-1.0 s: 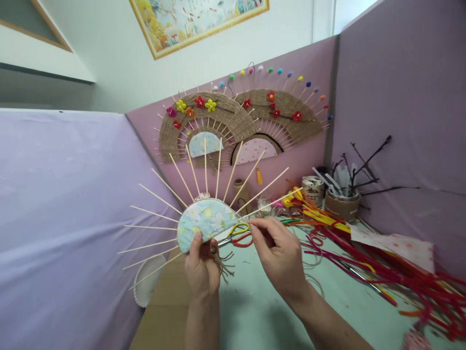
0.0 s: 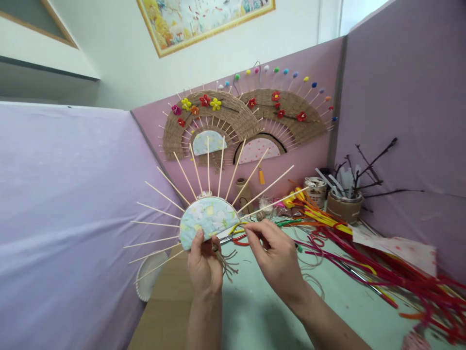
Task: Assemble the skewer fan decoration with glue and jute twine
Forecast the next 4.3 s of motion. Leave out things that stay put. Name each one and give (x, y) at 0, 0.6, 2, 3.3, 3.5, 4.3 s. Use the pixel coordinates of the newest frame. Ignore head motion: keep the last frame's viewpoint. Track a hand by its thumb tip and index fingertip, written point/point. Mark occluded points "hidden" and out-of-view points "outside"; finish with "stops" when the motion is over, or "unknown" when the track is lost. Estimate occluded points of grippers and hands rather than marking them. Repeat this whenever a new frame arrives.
half-round floral fan with skewers: (209, 216) (211, 216) (222, 219) (227, 219) (226, 218) (222, 218)
length of jute twine: (229, 263) (231, 265) (244, 261) (242, 258) stops
left hand: (202, 229)/(197, 228) (204, 228)/(200, 227) (215, 227)/(216, 217) (224, 231)/(215, 213) (224, 231)/(214, 213) (219, 229)/(210, 214)
right hand: (249, 229)/(243, 231) (249, 230)/(242, 232) (257, 228)/(260, 210) (255, 231)/(255, 219) unknown

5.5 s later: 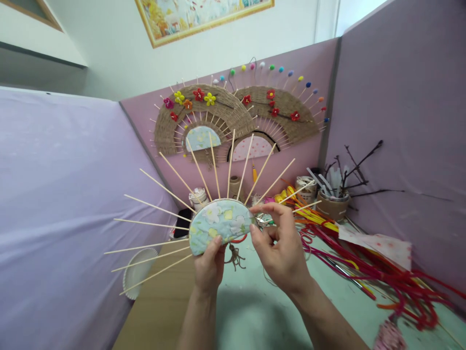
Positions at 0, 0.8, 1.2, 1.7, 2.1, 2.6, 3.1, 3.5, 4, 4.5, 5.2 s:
half-round floral fan with skewers: (219, 219) (207, 214) (212, 215) (210, 214) (207, 215) (209, 211) (217, 209) (220, 208) (230, 211) (272, 239) (281, 239)
length of jute twine: (235, 257) (225, 254) (228, 255) (227, 254) (226, 253) (228, 254) (235, 260) (237, 263) (243, 269) (268, 291) (280, 276)
left hand: (220, 231)/(206, 211) (204, 228)/(195, 217) (209, 229)/(200, 215) (207, 229)/(197, 216) (204, 228)/(196, 218) (203, 225)/(199, 212) (209, 224)/(212, 211) (215, 224)/(219, 212) (223, 225)/(227, 213) (261, 248)/(258, 228) (258, 267)/(256, 244)
right hand: (252, 226)/(259, 213) (247, 233)/(248, 216) (246, 232)/(251, 211) (245, 234)/(248, 214) (245, 233)/(248, 219) (239, 230)/(243, 224) (233, 237)/(239, 221) (233, 243)/(237, 224) (265, 278)/(269, 250) (306, 265)/(299, 222) (303, 253)/(313, 232)

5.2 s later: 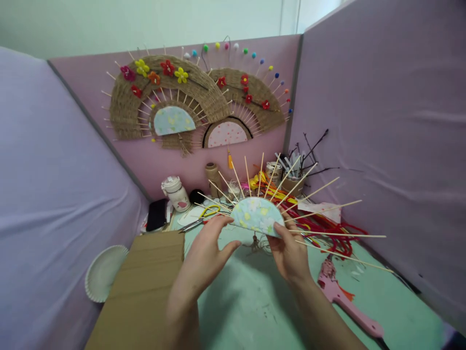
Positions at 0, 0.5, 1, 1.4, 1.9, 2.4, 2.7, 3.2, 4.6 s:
half-round floral fan with skewers: (256, 213) (259, 212) (235, 209) (217, 208) (213, 205) (210, 206) (210, 204) (207, 204) (207, 205)
pink hot glue gun: (336, 293) (336, 293) (336, 293) (332, 289) (330, 285) (341, 296) (356, 308) (298, 251) (251, 247)
length of jute twine: (256, 243) (253, 253) (249, 264) (246, 273) (241, 264) (239, 266) (244, 263) (240, 263) (234, 265)
left hand: (238, 239)/(235, 220) (261, 234)/(256, 205) unknown
right hand: (274, 220)/(281, 204) (263, 222)/(271, 205) (242, 259)/(258, 210) (306, 284)/(301, 262) (336, 298)/(332, 288) (350, 320)/(332, 301) (361, 330)/(336, 305) (287, 268)/(273, 261) (251, 254)/(232, 236)

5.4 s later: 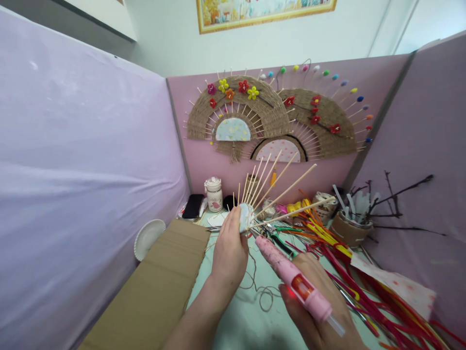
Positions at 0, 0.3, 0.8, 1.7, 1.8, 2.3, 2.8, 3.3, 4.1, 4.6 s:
pink hot glue gun: (293, 278) (293, 278) (293, 278) (295, 280) (295, 280) (295, 280) (297, 281) (297, 280) (303, 276) (304, 271)
left hand: (240, 235)/(240, 207) (239, 235)/(240, 207) (240, 234)/(241, 207) (242, 235)/(243, 208) (242, 235)/(243, 208) (241, 233)/(241, 208) (241, 236)/(241, 207) (241, 235)/(241, 207) (247, 232)/(247, 208) (250, 229)/(250, 207)
right hand: (285, 286)/(276, 278) (285, 284)/(282, 286) (285, 284)/(283, 287) (287, 287)/(282, 285) (286, 286)/(284, 289) (286, 286)/(285, 289) (287, 287)/(287, 289) (289, 287)/(286, 290) (293, 282)/(283, 275) (295, 278)/(293, 283)

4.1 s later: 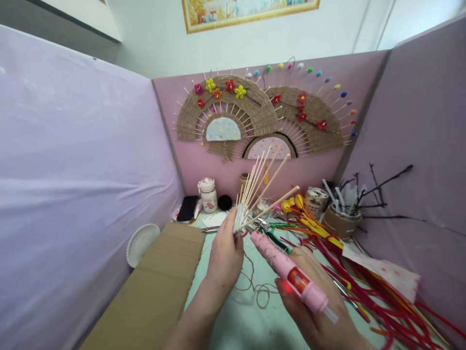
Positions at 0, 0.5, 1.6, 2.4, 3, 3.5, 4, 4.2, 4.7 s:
half-round floral fan with skewers: (240, 215) (240, 215) (235, 213) (245, 213) (249, 217) (249, 218) (252, 220) stops
pink hot glue gun: (289, 271) (290, 267) (304, 247) outside outside stops
length of jute twine: (255, 288) (256, 288) (258, 288) (263, 285) (252, 288) (276, 287) (275, 284) stops
left hand: (239, 231)/(238, 207) (242, 229)/(241, 206) (238, 224)/(237, 204) (242, 229)/(242, 203) (240, 238)/(242, 207) (242, 234)/(244, 208) (249, 235)/(249, 210) (248, 237)/(250, 211) (251, 233)/(255, 214)
right hand: (282, 278)/(272, 272) (284, 274)/(282, 279) (297, 254)/(301, 265) outside (250, 252)/(253, 259) (264, 244)/(266, 250) (260, 237)/(265, 242) (259, 235)/(264, 239) (264, 231)/(271, 230)

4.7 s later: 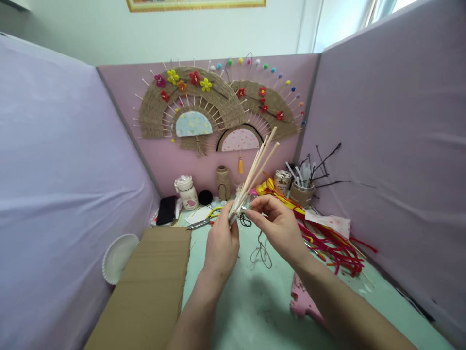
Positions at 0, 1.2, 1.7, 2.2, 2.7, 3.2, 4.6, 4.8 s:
length of jute twine: (261, 249) (260, 236) (264, 236) (266, 236) (267, 239) (266, 240) (251, 250) (251, 250)
left hand: (236, 217)/(237, 200) (239, 224)/(228, 200) (240, 225)/(231, 201) (239, 225)/(233, 204) (239, 224)/(235, 207) (239, 224)/(234, 209) (242, 227)/(236, 211) (243, 227)/(236, 210)
right hand: (247, 211)/(252, 209) (253, 196)/(249, 199) (254, 193)/(250, 195) (245, 196)/(252, 201) (243, 199)/(256, 204) (243, 199)/(255, 202) (250, 217)/(242, 207) (251, 217)/(243, 208)

